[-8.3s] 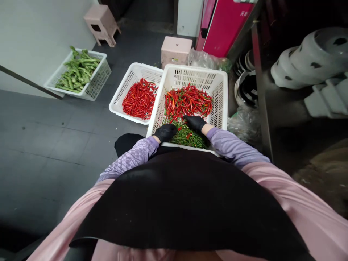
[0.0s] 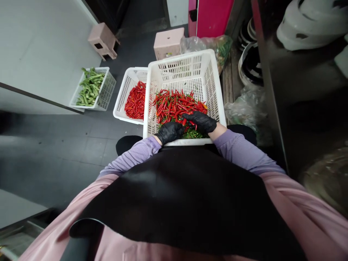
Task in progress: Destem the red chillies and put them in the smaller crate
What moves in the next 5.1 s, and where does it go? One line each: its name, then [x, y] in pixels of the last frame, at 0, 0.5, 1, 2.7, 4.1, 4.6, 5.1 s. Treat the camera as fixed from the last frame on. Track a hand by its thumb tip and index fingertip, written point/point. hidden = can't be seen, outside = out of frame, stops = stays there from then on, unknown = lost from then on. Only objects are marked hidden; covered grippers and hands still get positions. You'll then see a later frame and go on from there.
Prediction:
handful of red chillies: [185, 121] [198, 111] hidden [198, 112] hidden hidden [190, 128]
left hand: [184, 129]/[180, 134] [180, 124]/[175, 123] [185, 111]/[181, 119] [182, 113]/[178, 117] [195, 126]/[189, 130] [186, 112]/[178, 122] [174, 122]/[177, 123]
right hand: [179, 117]/[184, 118] [187, 106]/[192, 106] unknown

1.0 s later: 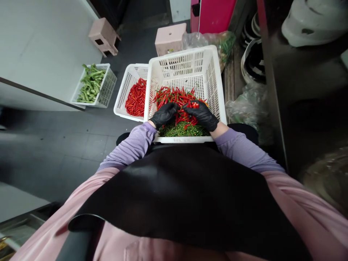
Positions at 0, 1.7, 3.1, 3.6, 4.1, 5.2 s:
handful of red chillies: hidden [198, 110] hidden hidden [190, 125] [192, 120]
left hand: [185, 109]/[181, 117] [182, 111]/[178, 115] [194, 124]/[189, 127] [187, 110]/[178, 120] [174, 120]/[177, 121] [186, 110]/[182, 118]

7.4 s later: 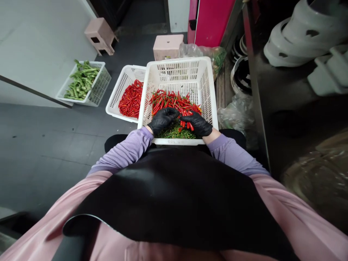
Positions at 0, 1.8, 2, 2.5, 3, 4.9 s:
left hand: [182, 114]/[180, 113] [166, 119]/[162, 121] [172, 116]/[168, 116] [174, 118]/[171, 124] [180, 123]/[172, 128] [169, 102]/[167, 120]
right hand: [177, 117]/[180, 112] [182, 116]/[183, 117] [182, 115]/[184, 116] [175, 126]/[172, 120] [182, 113]/[181, 114] [181, 114]/[181, 110]

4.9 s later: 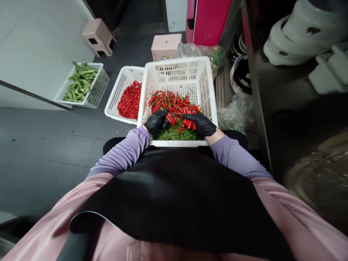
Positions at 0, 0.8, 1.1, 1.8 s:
left hand: [168, 103]/[166, 121] [182, 109]/[174, 119] [174, 106]/[172, 114] [183, 113]/[183, 113]

